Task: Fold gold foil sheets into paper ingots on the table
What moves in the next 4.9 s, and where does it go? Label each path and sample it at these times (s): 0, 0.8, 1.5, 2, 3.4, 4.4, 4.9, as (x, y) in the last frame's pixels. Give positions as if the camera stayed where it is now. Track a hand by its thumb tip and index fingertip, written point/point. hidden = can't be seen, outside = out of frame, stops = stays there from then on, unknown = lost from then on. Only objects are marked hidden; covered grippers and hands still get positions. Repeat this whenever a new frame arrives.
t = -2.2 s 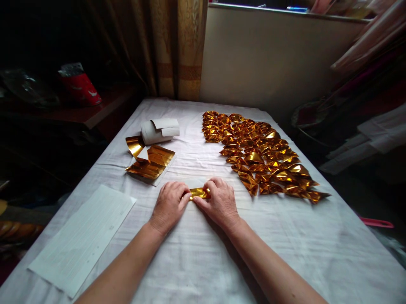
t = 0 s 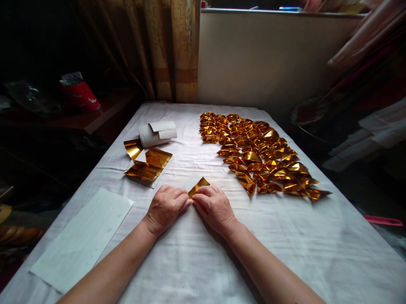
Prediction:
left hand: (192, 200)/(186, 201) (186, 196)/(183, 199) (186, 196)/(183, 198) (182, 196)/(183, 196) (182, 188)/(185, 189) (190, 206)/(195, 193) (191, 207)/(195, 194)
right hand: (194, 201)/(193, 201) (194, 196)/(196, 200) (194, 196)/(193, 198) (194, 195)/(193, 198) (201, 193)/(199, 195) (200, 189)/(202, 190) (199, 189)/(201, 189)

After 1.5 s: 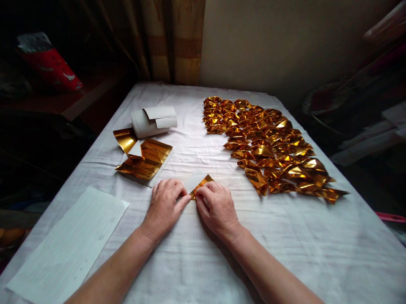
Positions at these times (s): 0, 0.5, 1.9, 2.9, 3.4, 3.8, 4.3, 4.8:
left hand: (189, 196)/(185, 198) (184, 196)/(185, 196) (184, 188)/(187, 188) (194, 207)/(199, 193) (194, 208)/(199, 194) (193, 206)/(198, 193) (184, 196)/(190, 186) (186, 194)/(187, 186)
right hand: (197, 196)/(197, 199) (198, 195)/(197, 198) (207, 193)/(204, 194) (205, 187)/(206, 189) (203, 187)/(206, 188) (210, 183)/(206, 186) (200, 198)/(198, 190) (198, 198)/(199, 191)

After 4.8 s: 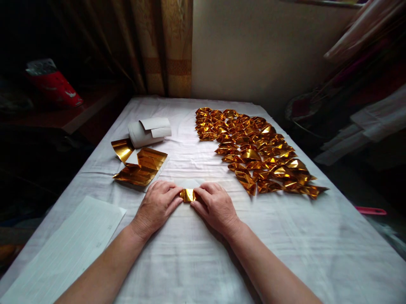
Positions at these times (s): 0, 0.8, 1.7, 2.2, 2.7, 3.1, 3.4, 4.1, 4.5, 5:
gold foil sheet with white backing: (187, 194) (190, 193) (191, 189) (187, 190) (190, 189) (191, 189) (191, 189) (191, 190) (193, 190) (198, 194)
left hand: (181, 197)/(183, 191) (182, 197)/(180, 199) (181, 194)/(184, 191) (183, 199)/(188, 191) (186, 206)/(191, 192) (183, 211)/(189, 196) (176, 215)/(181, 200) (190, 193)/(186, 190) (189, 195)/(187, 191) (195, 200)/(200, 195)
right hand: (193, 201)/(194, 195) (198, 191)/(199, 196) (200, 186)/(200, 189) (190, 200)/(186, 185) (198, 207)/(195, 186) (197, 208)/(195, 186) (197, 208)/(195, 186) (197, 207)/(197, 186) (203, 202)/(198, 188) (215, 196)/(203, 183)

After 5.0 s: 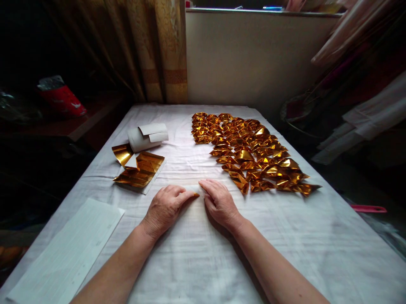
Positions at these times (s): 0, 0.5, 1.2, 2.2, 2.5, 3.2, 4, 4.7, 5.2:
left hand: (189, 199)/(195, 195) (188, 198)/(191, 197) (183, 197)/(186, 199) (189, 204)/(187, 203) (188, 204)/(187, 202) (187, 207)/(186, 204) (174, 203)/(190, 189) (176, 195)/(188, 192) (182, 212)/(187, 210)
right hand: (209, 196)/(197, 183) (205, 197)/(194, 190) (195, 204)/(191, 205) (194, 198)/(193, 200) (192, 201)/(193, 200) (197, 195)/(194, 197) (204, 189)/(199, 185) (197, 198)/(192, 198) (196, 199)/(194, 201)

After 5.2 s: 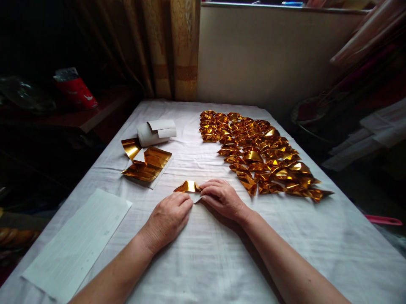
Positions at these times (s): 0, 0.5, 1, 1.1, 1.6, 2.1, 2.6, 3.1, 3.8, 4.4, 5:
left hand: (188, 209)/(193, 206) (190, 213)/(199, 202) (190, 214)/(198, 198) (190, 214)/(197, 201) (190, 214)/(199, 204) stops
right hand: (202, 196)/(201, 198) (200, 194)/(201, 193) (202, 191)/(198, 190) (203, 192)/(198, 192) (201, 197)/(200, 199) (200, 197)/(201, 198) (201, 197)/(202, 200) (200, 196)/(202, 198) (199, 195)/(202, 195) (199, 194)/(203, 195) (203, 191)/(200, 191)

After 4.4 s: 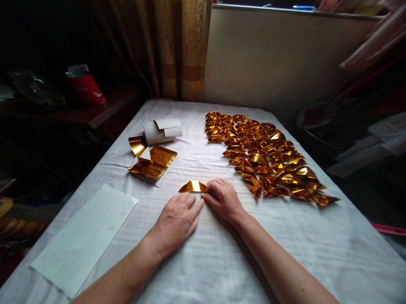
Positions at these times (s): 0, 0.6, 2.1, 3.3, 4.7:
left hand: (194, 215)/(203, 204) (195, 214)/(203, 206) (187, 201)/(187, 195) (189, 198)/(188, 194) (185, 195)/(189, 193)
right hand: (203, 194)/(207, 195) (207, 191)/(205, 191) (199, 204)/(196, 189) (206, 197)/(200, 191) (205, 196)/(203, 197)

